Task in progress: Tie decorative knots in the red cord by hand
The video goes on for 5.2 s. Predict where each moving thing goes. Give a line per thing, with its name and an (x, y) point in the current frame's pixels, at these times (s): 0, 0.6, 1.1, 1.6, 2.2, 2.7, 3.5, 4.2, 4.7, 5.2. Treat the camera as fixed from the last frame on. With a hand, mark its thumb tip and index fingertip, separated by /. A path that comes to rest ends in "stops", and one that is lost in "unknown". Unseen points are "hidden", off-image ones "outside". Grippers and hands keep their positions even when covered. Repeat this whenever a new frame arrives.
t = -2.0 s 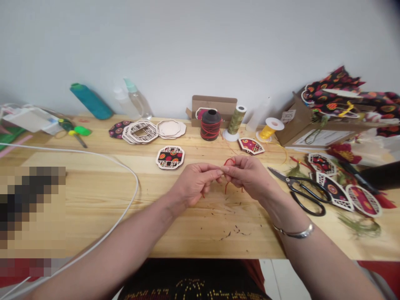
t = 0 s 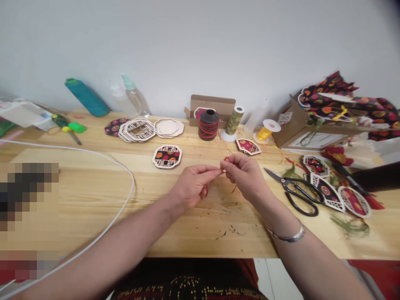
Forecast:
short red cord: (225, 167) (225, 165) (225, 166) (226, 165) (225, 167) (225, 173) (226, 173) (218, 170) (212, 168) (215, 169)
left hand: (223, 171)/(223, 171) (222, 169)/(221, 171) (220, 169)/(220, 175) (223, 172)/(223, 176) (213, 173)/(215, 171) (222, 170)/(224, 170) (220, 176)/(223, 175) (217, 167)/(216, 169) (213, 164)/(213, 167) (216, 166)/(216, 167)
right hand: (220, 162)/(224, 167) (219, 162)/(220, 167) (218, 165)/(222, 171) (225, 163)/(224, 168) (221, 161)/(226, 169) (217, 167)/(223, 172) (215, 171)/(224, 174) (219, 168)/(220, 176) (214, 178)/(216, 189) (218, 167)/(218, 163)

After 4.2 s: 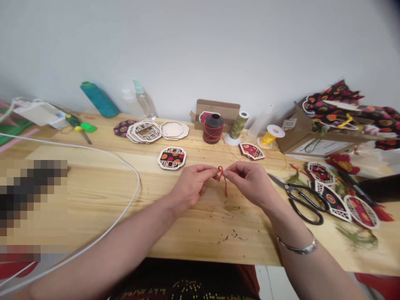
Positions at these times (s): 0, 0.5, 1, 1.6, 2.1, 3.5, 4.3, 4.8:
short red cord: (222, 173) (216, 171) (219, 172) (227, 171) (228, 170) (231, 168) (228, 172) (229, 172)
left hand: (221, 170)/(220, 172) (217, 167)/(217, 169) (221, 169)/(220, 170) (228, 176)/(227, 176) (228, 174)/(227, 176) (225, 178)/(224, 180) (226, 174)/(228, 174) (227, 174)/(226, 176)
right hand: (223, 171)/(223, 179) (218, 181)/(219, 192) (223, 170)/(222, 166) (225, 167)/(228, 172) (225, 167)/(229, 173) (229, 163)/(230, 169) (221, 167)/(225, 174) (221, 169)/(227, 174)

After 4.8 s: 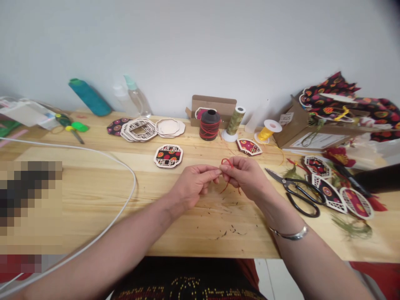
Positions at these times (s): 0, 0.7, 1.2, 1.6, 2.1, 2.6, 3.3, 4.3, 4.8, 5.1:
short red cord: (226, 168) (222, 167) (216, 164) (214, 163) (224, 171) (227, 167) (227, 168) (226, 167) (230, 168) (230, 169)
left hand: (224, 171)/(223, 173) (220, 166)/(218, 168) (215, 164)/(214, 166) (215, 162)/(211, 167) (222, 169)/(222, 170) (224, 169)/(223, 172) (223, 169)/(222, 173) (222, 167)/(219, 174) (222, 180)/(225, 182) (222, 182)/(224, 184)
right hand: (218, 166)/(224, 170) (222, 168)/(220, 174) (219, 178)/(218, 181) (223, 173)/(223, 181) (215, 167)/(219, 169) (222, 163)/(225, 171) (225, 165)/(224, 168) (226, 163)/(227, 168) stops

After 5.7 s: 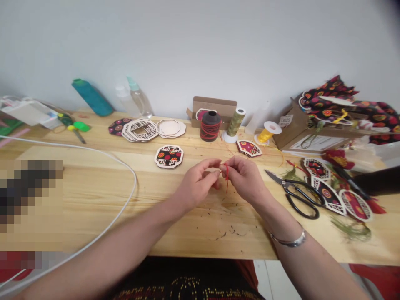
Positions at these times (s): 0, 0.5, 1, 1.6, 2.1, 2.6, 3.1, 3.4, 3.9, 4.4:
short red cord: (227, 173) (225, 172) (225, 174) (225, 172) (216, 166) (213, 163) (225, 168) stops
left hand: (221, 172)/(223, 164) (221, 172)/(224, 170) (223, 173)/(221, 172) (225, 172)/(222, 175) (216, 164)/(213, 165) (215, 164)/(212, 165) (222, 168)/(221, 170) (225, 171)/(223, 173) stops
right hand: (221, 165)/(224, 172) (221, 167)/(223, 173) (220, 168)/(222, 174) (219, 163)/(223, 173) (221, 169)/(221, 176) (217, 177)/(218, 186) (218, 164)/(221, 168) (220, 163)/(224, 170) stops

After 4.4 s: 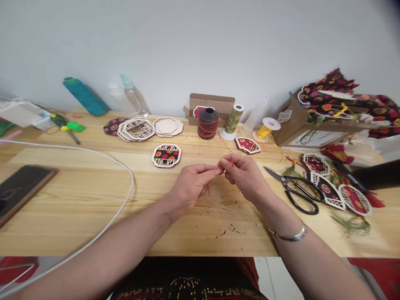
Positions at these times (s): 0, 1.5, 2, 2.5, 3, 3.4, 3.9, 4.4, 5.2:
short red cord: (225, 167) (224, 167) (220, 167) (217, 168) (219, 163) (221, 161) (224, 161) (223, 164) (220, 166)
left hand: (223, 170)/(223, 170) (219, 166)/(219, 170) (220, 168)/(219, 173) (218, 169)/(219, 171) (219, 166)/(219, 166) (223, 169)/(220, 174) (223, 175)/(224, 177) (211, 165)/(212, 165) (221, 168)/(221, 170)

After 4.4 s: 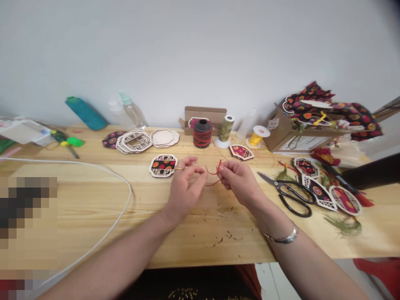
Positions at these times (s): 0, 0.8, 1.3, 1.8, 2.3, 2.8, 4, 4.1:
short red cord: (217, 172) (215, 174) (213, 175) (213, 174) (206, 171) (208, 173) (214, 170) (215, 169)
left hand: (206, 173)/(207, 174) (215, 176)/(216, 178) (216, 178)/(214, 180) (211, 174)/(210, 175) (208, 172)/(206, 173) (209, 174)/(207, 172) (214, 177)/(214, 177) (213, 177)/(213, 177)
right hand: (215, 166)/(219, 174) (211, 171)/(214, 177) (210, 172)/(214, 177) (214, 171)/(210, 178) (211, 183)/(209, 185) (216, 169)/(213, 169) (209, 173)/(208, 178) (208, 175)/(208, 178)

